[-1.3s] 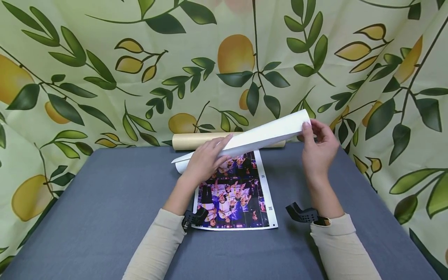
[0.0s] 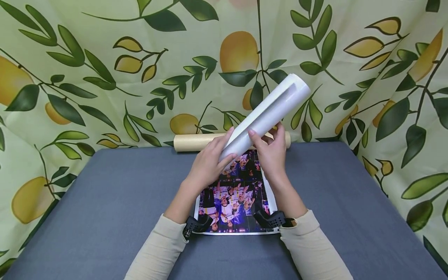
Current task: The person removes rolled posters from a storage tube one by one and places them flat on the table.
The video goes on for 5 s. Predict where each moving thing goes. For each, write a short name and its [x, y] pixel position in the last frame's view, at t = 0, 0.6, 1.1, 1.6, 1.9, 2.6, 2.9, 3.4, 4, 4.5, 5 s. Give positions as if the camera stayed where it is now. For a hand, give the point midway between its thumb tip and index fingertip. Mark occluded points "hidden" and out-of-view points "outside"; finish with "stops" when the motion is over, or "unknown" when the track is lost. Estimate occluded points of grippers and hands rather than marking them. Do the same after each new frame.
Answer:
red glossy poster with machine artwork and white back: [255, 127] [250, 132] [244, 128] [243, 126] [245, 127] [246, 127] [246, 128] [245, 130] [242, 134] stops
left hand: [236, 141] [228, 134] [221, 130] [220, 129] [219, 129] [216, 128] [217, 129] [217, 128] [209, 128] [196, 134] [194, 132]
right hand: [264, 124] [271, 120] [255, 126] [253, 127] [257, 128] [267, 124] [270, 124] [270, 124] [283, 123] [293, 123] [296, 126]

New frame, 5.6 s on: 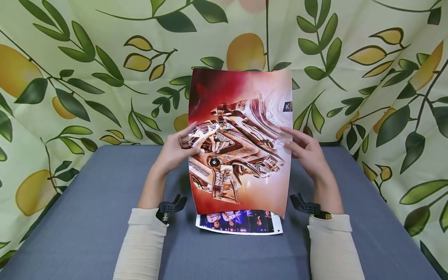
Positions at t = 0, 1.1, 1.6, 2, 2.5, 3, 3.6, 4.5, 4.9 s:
red glossy poster with machine artwork and white back: [240, 144] [240, 164] [240, 165] [239, 165] [238, 166] [240, 165] [241, 162] stops
left hand: [201, 136] [205, 159] [206, 160] [205, 160] [205, 161] [205, 158] [208, 172] stops
right hand: [286, 134] [278, 163] [278, 164] [278, 163] [276, 164] [277, 162] [278, 161] [278, 180] [277, 179]

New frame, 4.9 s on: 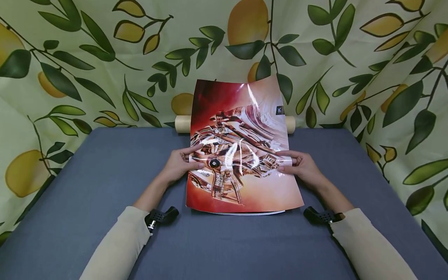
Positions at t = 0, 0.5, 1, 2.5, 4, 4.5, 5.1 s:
red glossy poster with machine artwork and white back: [240, 144] [240, 142] [241, 143] [236, 144] [238, 137] stops
left hand: [205, 155] [204, 154] [206, 160] [203, 154] [204, 172] [204, 169] [202, 169]
right hand: [280, 163] [281, 162] [282, 160] [280, 177] [283, 175] stops

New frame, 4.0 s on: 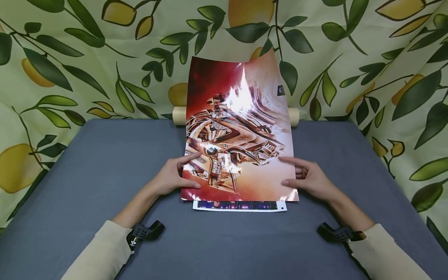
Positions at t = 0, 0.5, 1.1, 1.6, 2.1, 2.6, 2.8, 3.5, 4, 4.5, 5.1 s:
left hand: [203, 168] [203, 165] [201, 164] [202, 166] [204, 171] [200, 165] [200, 163] [199, 159] [203, 167] [196, 156] [196, 156]
right hand: [285, 171] [285, 172] [287, 171] [285, 174] [287, 171] [291, 167] [294, 164] [288, 162] [291, 163] [295, 159] [288, 161]

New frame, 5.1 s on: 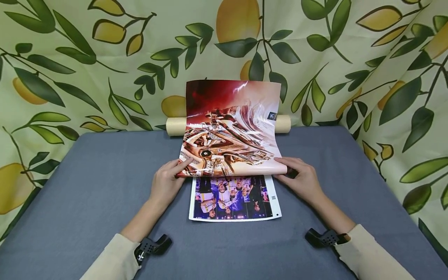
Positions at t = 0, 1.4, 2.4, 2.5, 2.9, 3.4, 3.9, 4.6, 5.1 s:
red glossy poster with machine artwork and white back: [231, 135] [234, 130] [231, 140] [231, 142] [230, 144] [230, 148] [235, 153] [234, 157] [233, 160]
left hand: [189, 166] [199, 162] [201, 166] [202, 167] [203, 172] [203, 172] [207, 172] [207, 172] [208, 176]
right hand: [280, 167] [278, 160] [275, 163] [274, 164] [271, 169] [270, 171] [272, 170] [270, 173] [269, 174]

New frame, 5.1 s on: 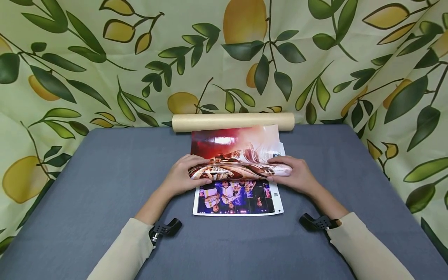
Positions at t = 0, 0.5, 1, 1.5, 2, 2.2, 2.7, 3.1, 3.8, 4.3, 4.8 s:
red glossy poster with machine artwork and white back: [237, 157] [237, 158] [238, 158] [237, 159] [236, 157] [236, 156] [238, 153] [238, 152] [239, 150] stops
left hand: [212, 172] [210, 167] [207, 165] [207, 155] [206, 149] [206, 147] unknown
right hand: [272, 171] [270, 173] [277, 151] [271, 152] [270, 145] [270, 143] [288, 135] [280, 165] [281, 161] [280, 167] [283, 165]

